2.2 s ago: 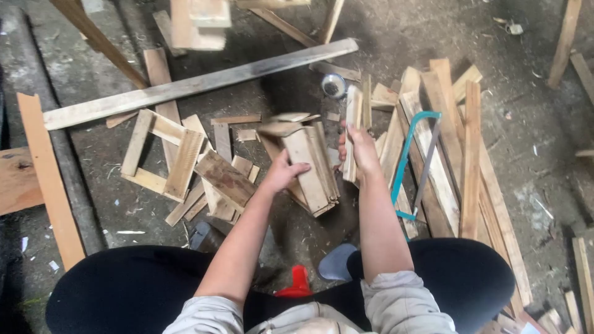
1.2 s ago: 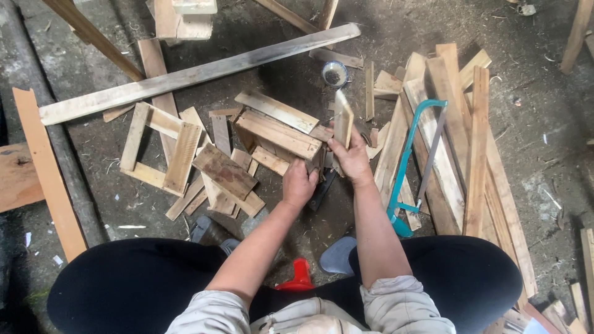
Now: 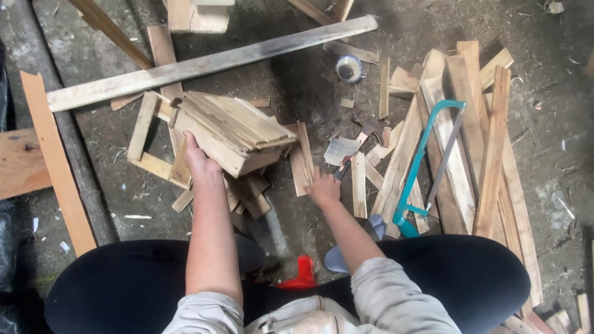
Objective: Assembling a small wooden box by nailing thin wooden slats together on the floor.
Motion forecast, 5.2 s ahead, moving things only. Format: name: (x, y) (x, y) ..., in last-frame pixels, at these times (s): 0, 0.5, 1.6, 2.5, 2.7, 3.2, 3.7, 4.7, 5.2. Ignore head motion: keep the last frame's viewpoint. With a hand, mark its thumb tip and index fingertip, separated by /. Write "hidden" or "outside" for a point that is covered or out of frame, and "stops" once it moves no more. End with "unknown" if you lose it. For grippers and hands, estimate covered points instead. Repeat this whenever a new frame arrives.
small wooden slat box: (234, 133) (208, 128) (225, 112) (287, 149) (284, 150) (286, 149) (278, 150) (297, 156) (297, 155)
wide brown slat with a cracked end: (300, 159) (300, 159) (329, 110) (271, 128) (264, 134) (260, 136) (261, 135) (319, 133) (323, 128)
left hand: (186, 129)/(198, 126) (158, 132)/(173, 126) (172, 126)/(192, 121) (241, 144)/(253, 148) (239, 146)/(250, 148) (238, 145)/(251, 148) (232, 127)/(226, 135) (257, 122)/(250, 111) (255, 119)/(247, 107)
right hand: (306, 187)/(318, 168) (296, 188)/(313, 162) (337, 133)/(339, 127) (307, 154)/(303, 115) (301, 159)/(298, 122) (304, 160)/(300, 124) (300, 158)/(295, 124) (348, 130)/(353, 121) (350, 122)/(354, 114)

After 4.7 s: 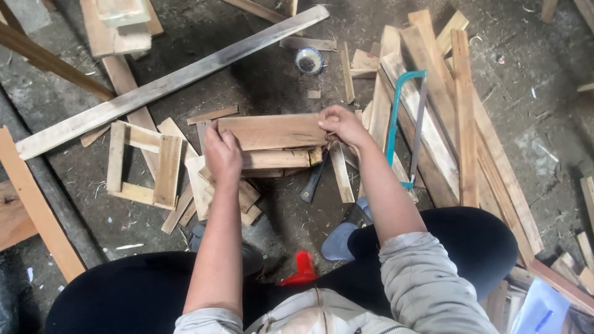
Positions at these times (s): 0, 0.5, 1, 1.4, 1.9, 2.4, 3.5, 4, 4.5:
small wooden slat box: (274, 158) (273, 157) (272, 157) (272, 157) (270, 159) (267, 158) (252, 163) (257, 160) (251, 163)
wide brown slat with a cracked end: (272, 132) (271, 127) (271, 132) (270, 132) (273, 133) (270, 130) (261, 136) stops
claw hammer with black grip: (321, 165) (321, 165) (321, 165) (321, 165) (321, 165) (321, 165) (338, 135) (363, 116) (282, 144)
left hand: (227, 131)/(219, 122) (225, 128)/(215, 118) (227, 129)/(216, 118) (226, 127)/(218, 116) (228, 129)/(222, 121) (236, 138)/(218, 114) (241, 148)/(213, 118) stops
right hand: (319, 123)/(323, 114) (320, 116)/(323, 107) (315, 129)/(319, 121) (314, 130)/(320, 120) (317, 132)/(321, 128) (315, 127)/(319, 125) (332, 143)/(330, 143) (341, 135)/(346, 120) (285, 161)/(282, 150)

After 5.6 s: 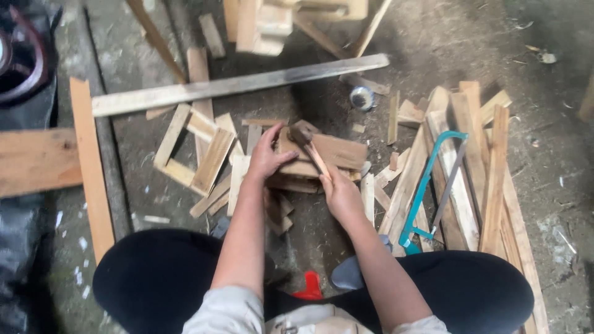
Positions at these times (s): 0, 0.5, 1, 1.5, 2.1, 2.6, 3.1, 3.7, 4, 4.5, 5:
small wooden slat box: (304, 171) (316, 167) (316, 167) (312, 165) (312, 165) (314, 165) (317, 167) (315, 170) (318, 178) (318, 165) (313, 169)
wide brown slat with a cracked end: (323, 149) (323, 141) (323, 139) (318, 133) (316, 138) (317, 139) (315, 143) (321, 152) (323, 166) (326, 172) (365, 160)
claw hammer with black grip: (321, 167) (397, 176) (387, 198) (387, 199) (387, 198) (387, 180) (379, 182) (382, 205) (376, 210) stops
left hand: (297, 156)/(282, 124) (327, 154)/(316, 116) (329, 156)/(313, 132) (325, 151)/(309, 127) (320, 155)/(309, 129) (322, 159)/(313, 129) (319, 163)/(316, 133) (291, 158)/(291, 137) (289, 168)/(297, 151) (273, 173)/(279, 145) (274, 167)/(278, 152)
right hand: (322, 178)/(325, 168) (394, 181)/(390, 176) (385, 191)/(378, 189) (384, 190)/(379, 186) (384, 188)/(381, 185) (380, 185)/(387, 164) (375, 189)/(380, 171) (379, 202)/(385, 194) (353, 172)/(357, 162) (361, 184)/(359, 175) (381, 176)/(386, 171)

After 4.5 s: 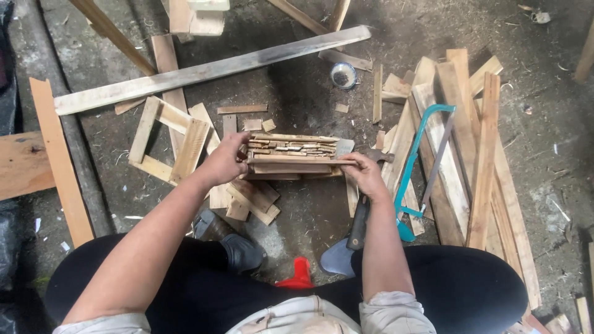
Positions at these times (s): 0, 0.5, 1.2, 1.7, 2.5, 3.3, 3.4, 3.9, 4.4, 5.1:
small wooden slat box: (292, 154) (289, 158) (290, 170) (289, 172) (293, 163) stops
wide brown slat with a cracked end: (302, 161) (345, 143) (309, 152) (305, 151) (301, 144) (294, 135) (293, 134) (293, 133) (294, 138) (290, 140)
left hand: (243, 167)/(249, 136) (247, 160)/(249, 143) (249, 161)/(250, 150) (250, 157)/(250, 153) (248, 146)/(251, 143) (243, 143)/(245, 139) (243, 142)/(246, 139) (242, 134)/(245, 137) (265, 117)/(259, 118) (304, 134)/(292, 130)
right hand: (341, 169)/(338, 160) (362, 159)/(367, 153) (354, 156)/(357, 153) (347, 157)/(347, 155) (345, 145)/(346, 149) (341, 134)/(343, 140) (341, 134)/(343, 141) (340, 134)/(340, 141) (339, 137)/(339, 145) (333, 142)/(335, 148)

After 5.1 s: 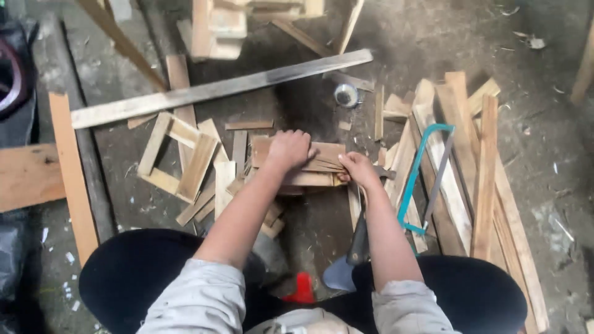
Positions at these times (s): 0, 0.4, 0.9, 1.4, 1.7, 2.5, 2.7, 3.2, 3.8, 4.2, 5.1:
wide brown slat with a cracked end: (299, 154) (294, 156) (292, 153) (292, 152) (293, 152) (293, 154) (293, 153) (299, 157) (298, 155) (298, 155) (296, 140)
claw hammer with black grip: (363, 213) (363, 213) (374, 208) (379, 199) (369, 197) (368, 194) (355, 196) (378, 205) (373, 209) stops
left hand: (313, 149)/(301, 144) (315, 147)/(306, 147) (316, 145)/(304, 145) (316, 145)/(304, 146) (315, 144)/(304, 145) (314, 146)/(300, 146) (314, 145)/(300, 147) (304, 158)/(296, 149) (284, 136)/(271, 138) (250, 136)/(250, 149) (246, 154)/(258, 165)
right hand: (340, 158)/(341, 163) (368, 160)/(366, 164) (366, 204)/(365, 204) (370, 195)/(365, 198) (359, 196)/(359, 201) (357, 194)/(356, 206) (347, 196)/(345, 204) (371, 209)/(380, 201) (339, 196)/(350, 172) (339, 198)/(350, 169) (335, 179)/(351, 155)

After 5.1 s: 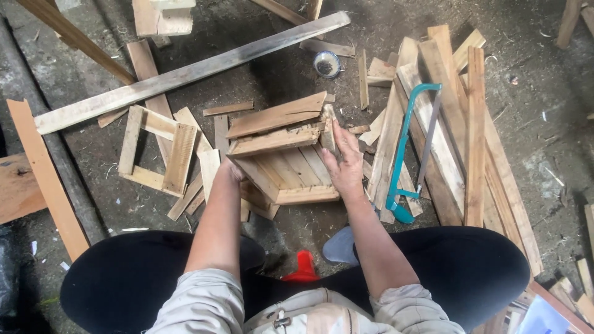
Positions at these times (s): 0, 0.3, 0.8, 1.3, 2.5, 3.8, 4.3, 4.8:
small wooden slat box: (286, 160) (288, 159) (301, 158) (305, 159) (304, 149) (306, 153) stops
wide brown slat with a cracked end: (277, 115) (279, 118) (295, 115) (300, 120) (326, 146) (325, 157) (326, 151) (329, 148)
claw hammer with black grip: (358, 131) (358, 131) hidden hidden (357, 175) (331, 151) (335, 144) (449, 190)
left hand: (229, 137)/(244, 148) (237, 141)/(256, 150) (235, 140)/(271, 143) (257, 138)/(273, 149) (303, 134)/(297, 136) (308, 136)/(302, 139) (305, 133)/(300, 139) (296, 128)/(268, 119)
right hand: (320, 150)/(333, 123) (321, 149)/(332, 123) (334, 147)/(345, 126) (330, 149)/(341, 130) (366, 146)/(374, 134) (328, 157)/(332, 130) (331, 151)/(339, 123) (449, 185)/(451, 173)

